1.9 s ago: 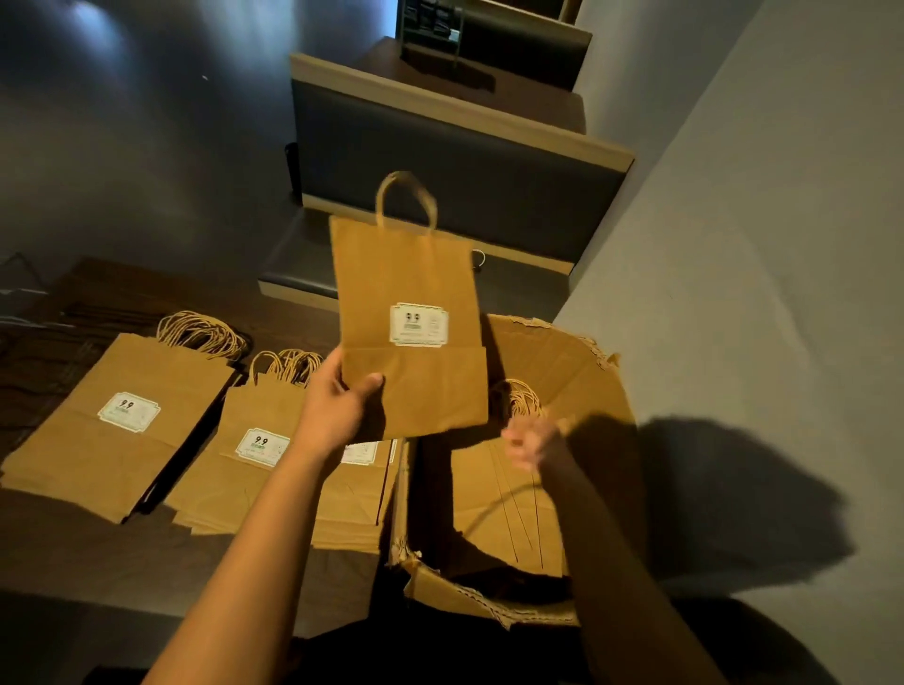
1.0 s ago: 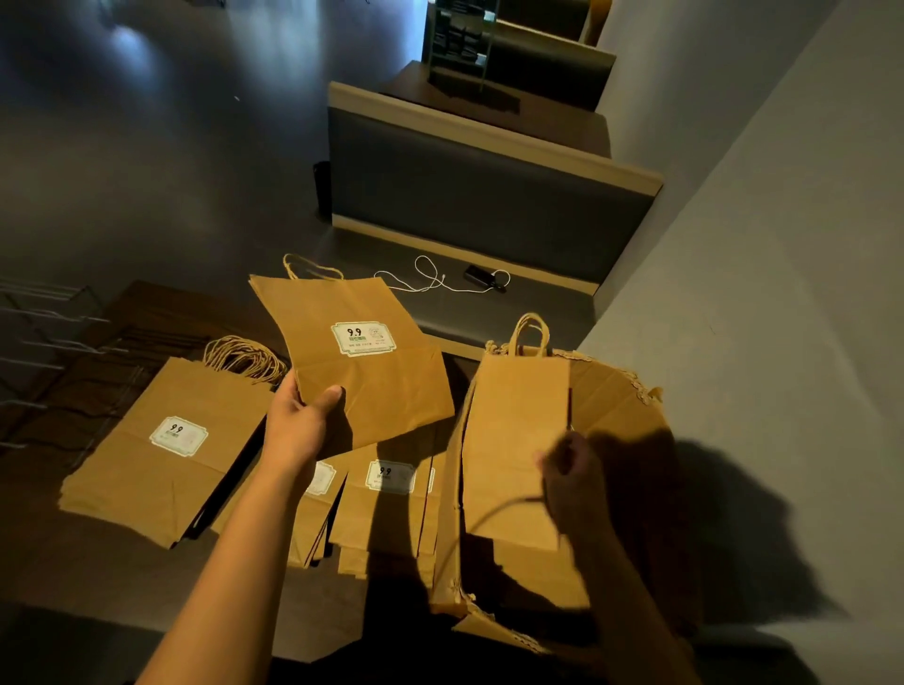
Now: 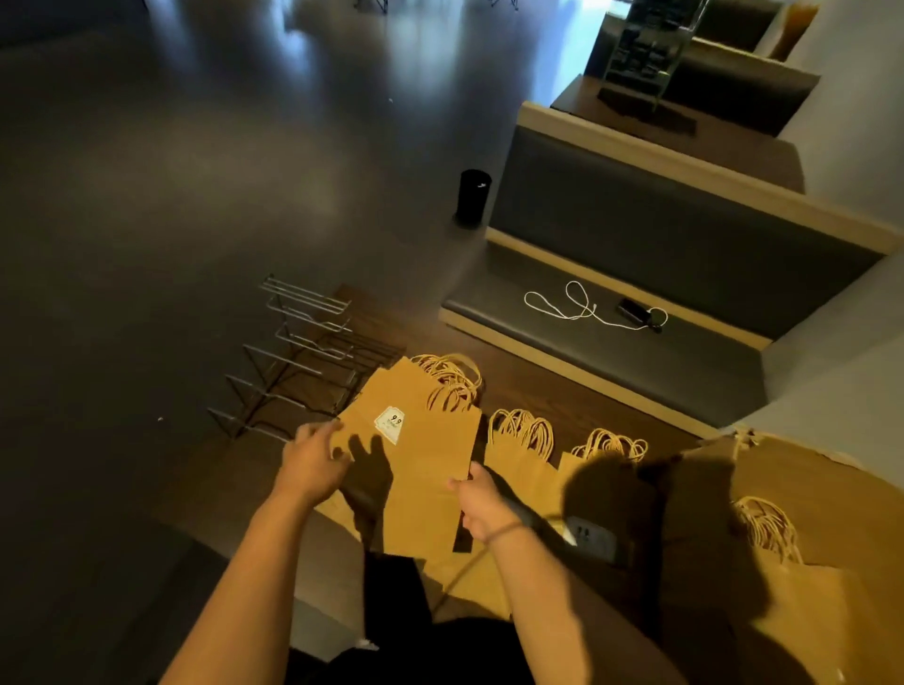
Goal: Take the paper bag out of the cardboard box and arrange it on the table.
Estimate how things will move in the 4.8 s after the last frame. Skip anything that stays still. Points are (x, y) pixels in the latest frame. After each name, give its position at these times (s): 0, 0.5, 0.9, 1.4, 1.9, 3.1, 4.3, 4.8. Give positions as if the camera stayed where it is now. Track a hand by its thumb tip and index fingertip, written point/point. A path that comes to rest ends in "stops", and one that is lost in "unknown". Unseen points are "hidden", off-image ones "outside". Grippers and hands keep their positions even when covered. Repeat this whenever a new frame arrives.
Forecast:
large brown paper bag: (370, 424) (385, 438) stops
small brown paper bag: (428, 480) (458, 464) (487, 481) (502, 510) (494, 512) (507, 529) stops
small brown paper bag: hidden hidden hidden hidden hidden (733, 621) (609, 498) (598, 512)
small brown paper bag: hidden hidden hidden hidden hidden (835, 641) outside (772, 576)
left hand: (345, 457)/(338, 427) (471, 467)/(458, 452) (457, 490)/(453, 463) (486, 556)/(463, 496) (475, 557)/(480, 512) (737, 553)/(744, 549) (595, 513)/(588, 475) unknown
right hand: (444, 481)/(451, 468) (447, 459)/(432, 468) (518, 507)/(522, 489) (509, 540)/(535, 515) (503, 561)/(513, 530) (769, 651)/(759, 618) (836, 544)/(824, 528) (688, 508)/(650, 491)

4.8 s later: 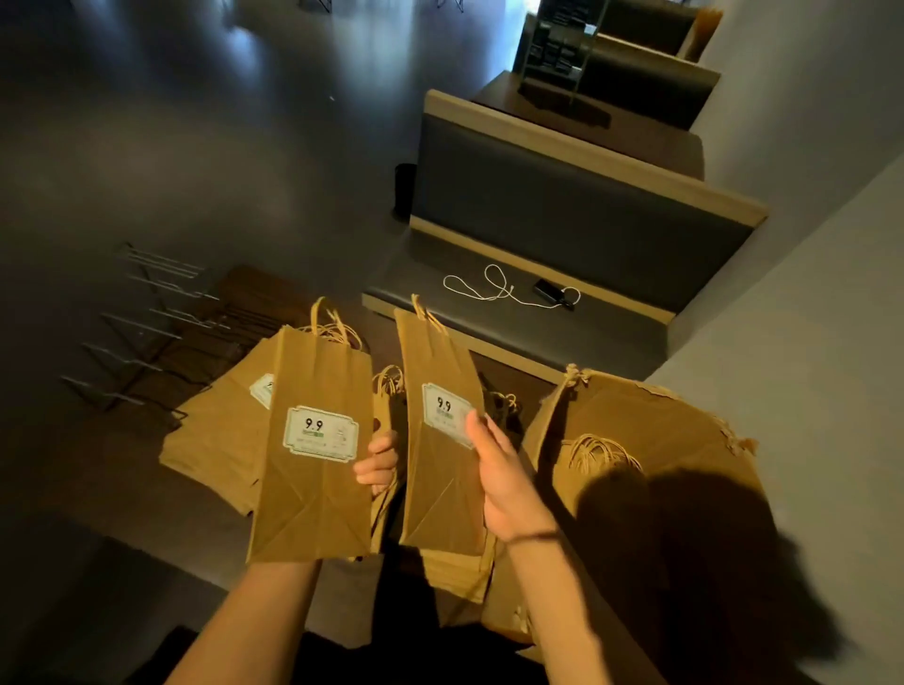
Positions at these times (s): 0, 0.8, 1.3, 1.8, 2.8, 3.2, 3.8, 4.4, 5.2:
small brown paper bag: (424, 440) (417, 463) hidden hidden hidden hidden hidden hidden hidden
small brown paper bag: (442, 431) (429, 456) (451, 488) (456, 496) stops
large brown paper bag: hidden hidden hidden hidden (608, 527) (624, 519) (408, 431) (291, 374) (266, 396)
large brown paper bag: hidden hidden hidden (594, 540) (606, 509) (639, 435) (489, 408) (485, 317) (305, 407)
right hand: (462, 414)/(454, 412) (450, 463)/(486, 426) (574, 482)/(588, 462) (570, 578)/(634, 553) (667, 507)/(679, 489) (721, 452)/(716, 444) (542, 411)/(544, 389) (492, 296)/(504, 275) (322, 401)/(334, 389)

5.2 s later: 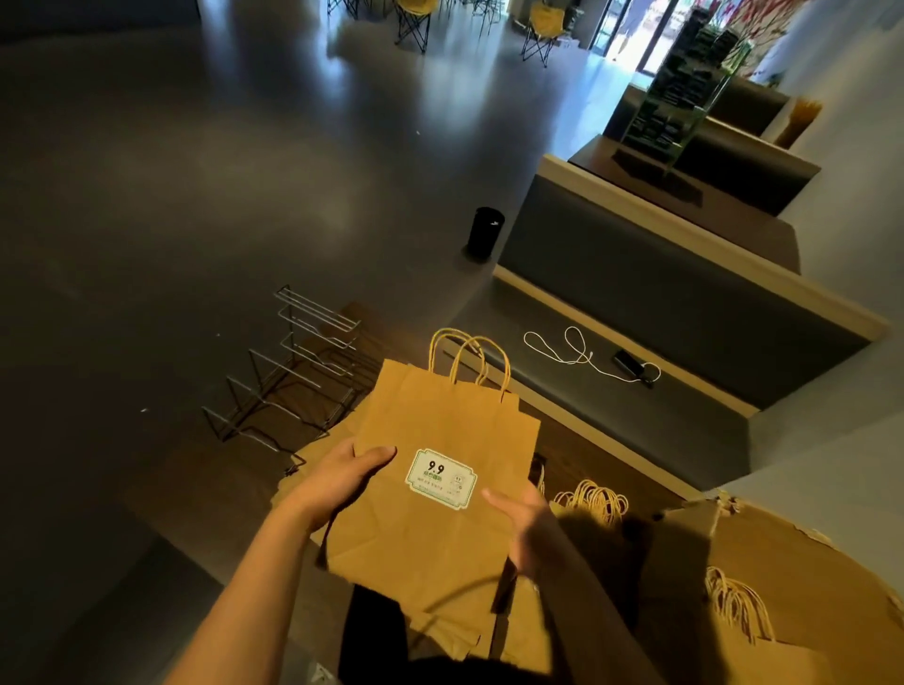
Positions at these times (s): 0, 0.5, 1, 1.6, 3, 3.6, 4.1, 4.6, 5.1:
large brown paper bag: (441, 487) (373, 464) stops
small brown paper bag: hidden hidden hidden hidden (828, 673) (692, 611) (585, 583) hidden hidden
small brown paper bag: hidden hidden hidden hidden outside (897, 662) (603, 583) (581, 618) (579, 617)
left hand: (396, 451)/(399, 444) (355, 510)/(353, 495) (397, 494)/(377, 463) (632, 557)/(638, 557) (795, 652)/(777, 629) (680, 595)/(680, 579) (568, 580)/(568, 533) (576, 646)/(551, 589) (616, 585)/(615, 572)
right hand: (481, 498)/(485, 480) (420, 501)/(438, 490) (495, 506)/(484, 499) (732, 678)/outside outside outside/(848, 655) (656, 568)/(688, 542) outside outside

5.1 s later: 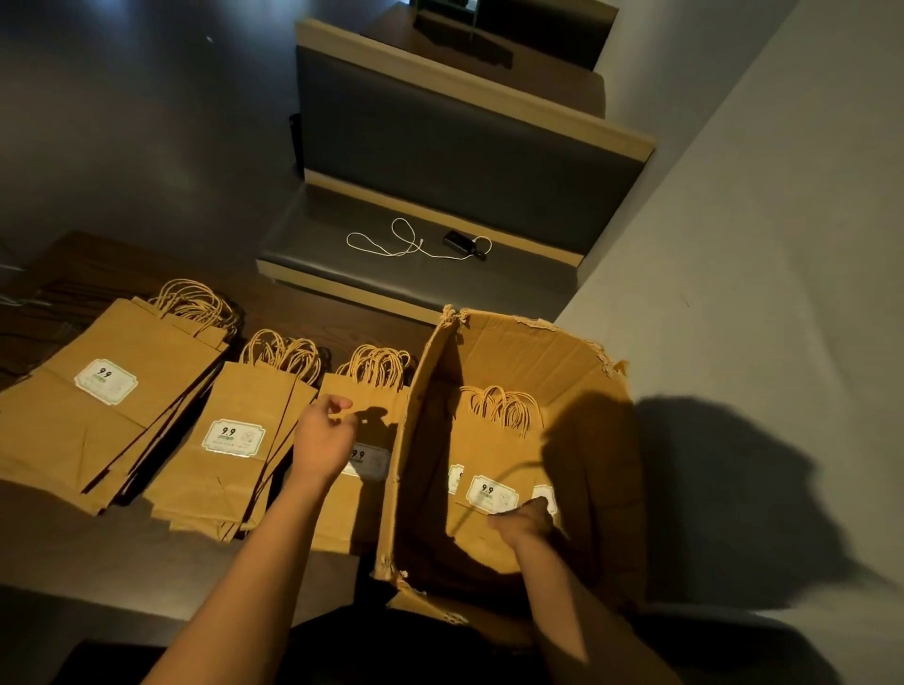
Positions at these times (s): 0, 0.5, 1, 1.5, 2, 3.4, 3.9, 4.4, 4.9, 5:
small brown paper bag: hidden hidden (451, 475) (451, 396) (311, 313) hidden hidden hidden hidden hidden
bunch of small brown paper bags: (494, 487) (476, 476) (459, 477) (503, 409) (455, 343) (236, 431) stops
bunch of large brown paper bags: hidden hidden hidden hidden hidden hidden (460, 446) (489, 493) (521, 470) (538, 460)
left hand: (350, 418)/(351, 408) (382, 415)/(386, 405) (383, 414)/(389, 405) (454, 398)/(474, 400) (276, 315)/(300, 317) (212, 401)/(211, 385) (340, 351)/(350, 351) (421, 403)/(433, 392) (440, 416)/(450, 414) (444, 416)/(451, 412)
right hand: (478, 522)/(528, 510) (452, 494)/(502, 486) (455, 484)/(475, 463) (522, 421)/(513, 405) (450, 372)/(449, 347) (264, 412)/(300, 372) unknown

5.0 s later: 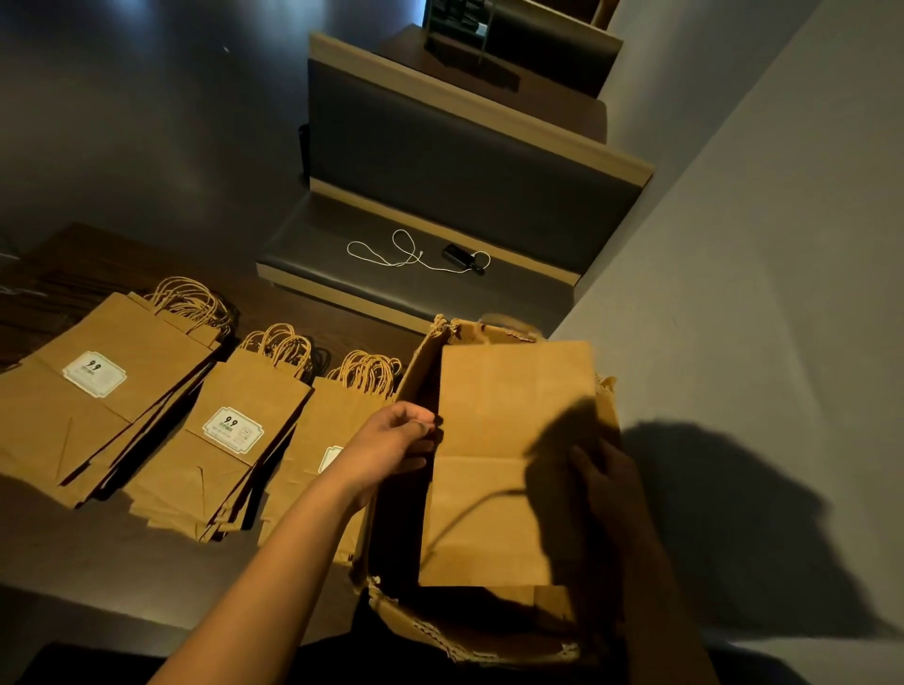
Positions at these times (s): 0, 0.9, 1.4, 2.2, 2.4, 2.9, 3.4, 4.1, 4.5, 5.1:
bunch of large brown paper bags: (508, 463) (414, 403) (252, 331) (82, 310) (48, 361) (66, 370) (76, 374) (88, 379) (100, 393) (82, 395)
left hand: (428, 423)/(436, 420) (345, 397)/(359, 404) (269, 333)/(301, 335) (6, 343)/outside (66, 435)/(66, 407) (59, 424)/(3, 384) (51, 418)/outside (52, 408)/(12, 380) (44, 428)/(4, 382) (125, 358)/(124, 351)
right hand: (574, 449)/(567, 441) (510, 402)/(514, 398) (273, 369)/(292, 329) (150, 369)/(194, 354) (126, 412)/(146, 413) (101, 426)/(163, 429) (83, 430)/(134, 443) (86, 413)/(104, 439) (63, 428)/(102, 457) (144, 358)/(145, 360)

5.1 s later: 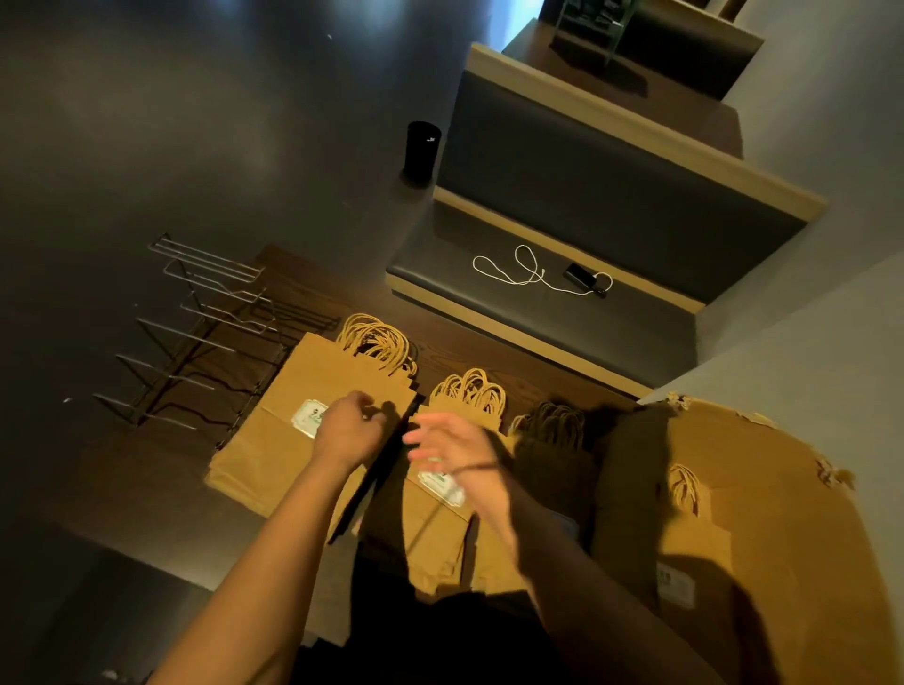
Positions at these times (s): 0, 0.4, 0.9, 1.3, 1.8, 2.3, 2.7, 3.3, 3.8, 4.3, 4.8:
large brown paper bag: (685, 586) (685, 586) (685, 586) (684, 581) (736, 585) (852, 402) (469, 377) (335, 431) (370, 452) stops
small brown paper bag: hidden hidden hidden hidden hidden hidden hidden hidden (653, 564) (659, 569) (820, 518)
left hand: (381, 415)/(371, 403) (578, 452)/(585, 452) (678, 540)/(691, 535) (670, 545)/(687, 536) (670, 518)/(681, 516) (708, 483)/(704, 472) (388, 441)/(389, 426) (376, 450)/(332, 419) (670, 492)/(675, 487) (698, 550)/(711, 551) (780, 542)/(739, 514)
right hand: (422, 429)/(413, 425) (723, 543)/(721, 537) (644, 613)/(704, 604) (657, 616)/(719, 587) (780, 580)/(775, 570) (901, 468)/(890, 459) (507, 417)/(505, 392) (447, 449)/(446, 429) (684, 582)/(693, 579) (668, 604)/(681, 590) (838, 555)/(833, 535)

